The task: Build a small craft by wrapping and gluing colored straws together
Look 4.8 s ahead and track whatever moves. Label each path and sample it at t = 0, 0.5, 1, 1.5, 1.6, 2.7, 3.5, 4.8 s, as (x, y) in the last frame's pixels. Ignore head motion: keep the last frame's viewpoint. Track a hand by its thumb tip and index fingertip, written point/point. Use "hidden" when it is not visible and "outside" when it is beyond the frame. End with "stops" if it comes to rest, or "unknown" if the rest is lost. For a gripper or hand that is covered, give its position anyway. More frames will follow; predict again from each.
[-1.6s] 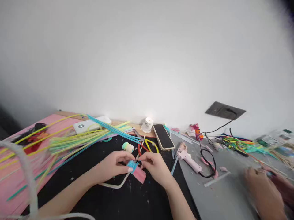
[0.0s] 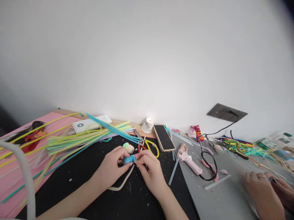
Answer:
pink straw bundle with blue wrapping: (132, 159) (133, 163) (133, 164) (133, 166) (133, 167) (134, 157) (133, 155) (132, 158)
pink hot glue gun: (188, 159) (188, 159) (188, 159) (188, 159) (188, 159) (185, 155) (183, 146) hidden
left hand: (130, 161)/(130, 163) (133, 164)/(136, 165) (134, 166)/(138, 164) (134, 168)/(136, 167) (133, 168)/(136, 168) (130, 160)/(133, 157) stops
right hand: (139, 162)/(137, 169) (142, 158)/(142, 162) (141, 160)/(141, 165) (140, 161)/(141, 166) (141, 161)/(142, 165) (186, 156)/(188, 148) (175, 150)/(174, 154) unknown

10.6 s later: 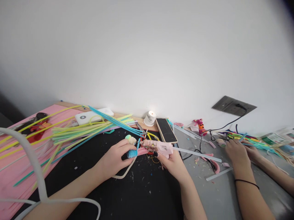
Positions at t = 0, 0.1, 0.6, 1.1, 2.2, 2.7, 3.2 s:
pink hot glue gun: (161, 148) (161, 148) (162, 148) (162, 148) (164, 147) (172, 142) (172, 142)
right hand: (156, 154)/(152, 149) (156, 153)/(152, 149) (157, 153)/(153, 147) (157, 153)/(152, 148) (165, 146)/(158, 152) (167, 150)/(164, 144) (169, 147)/(162, 145)

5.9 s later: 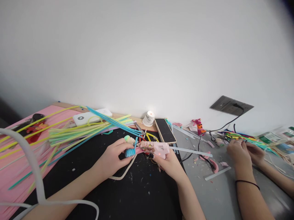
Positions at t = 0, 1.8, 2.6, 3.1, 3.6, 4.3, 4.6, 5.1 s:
pink straw bundle with blue wrapping: (133, 152) (139, 156) (139, 160) (136, 156) (136, 153) (137, 152) (137, 152) (134, 151)
pink hot glue gun: (158, 149) (185, 151) (192, 155) stops
left hand: (131, 153)/(135, 151) (132, 158)/(137, 159) (133, 161)/(138, 162) (135, 157)/(138, 155) (136, 156)/(137, 154) (138, 154)/(137, 152) (137, 151)/(137, 151) (133, 147)/(134, 150)
right hand: (152, 155)/(149, 146) (180, 142)/(175, 139) (148, 153)/(148, 156) (145, 156)/(143, 159) (143, 157)/(140, 161) (142, 155)/(139, 158) (142, 154)/(138, 156) (137, 159)/(132, 155)

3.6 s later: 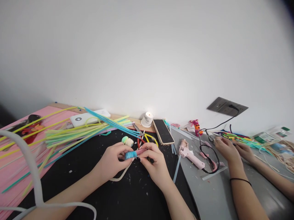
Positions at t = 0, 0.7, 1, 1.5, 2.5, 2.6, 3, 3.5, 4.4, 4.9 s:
left hand: (134, 156)/(135, 155) (136, 154)/(136, 152) (135, 152)/(135, 152) (131, 148)/(132, 151) (136, 154)/(134, 154) (136, 155)/(134, 154) (136, 156)/(135, 154) (133, 158)/(133, 155) (135, 156)/(134, 154) (135, 155)/(134, 154)
right hand: (141, 157)/(139, 161) (141, 155)/(137, 158) (140, 155)/(136, 157) (135, 160)/(130, 156) (135, 160)/(135, 149) (135, 160)/(135, 149) (137, 161)/(135, 151) (137, 161)/(135, 150) (139, 161)/(137, 147) (138, 161)/(137, 149)

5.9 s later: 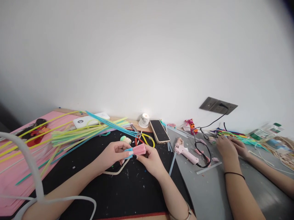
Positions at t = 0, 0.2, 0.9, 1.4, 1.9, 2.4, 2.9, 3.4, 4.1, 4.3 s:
left hand: (134, 154)/(133, 151) (133, 154)/(133, 151) (134, 151)/(133, 152) (134, 151)/(134, 149) (134, 152)/(133, 146) (133, 151)/(133, 144) (130, 142)/(131, 144) (130, 142)/(125, 149) stops
right hand: (135, 156)/(133, 152) (135, 155)/(133, 152) (135, 154)/(134, 153) (135, 154)/(134, 151) (136, 153)/(136, 148) (136, 152)/(135, 148) (136, 152)/(136, 148) (135, 152)/(136, 149) (135, 152)/(137, 147) (136, 153)/(136, 145)

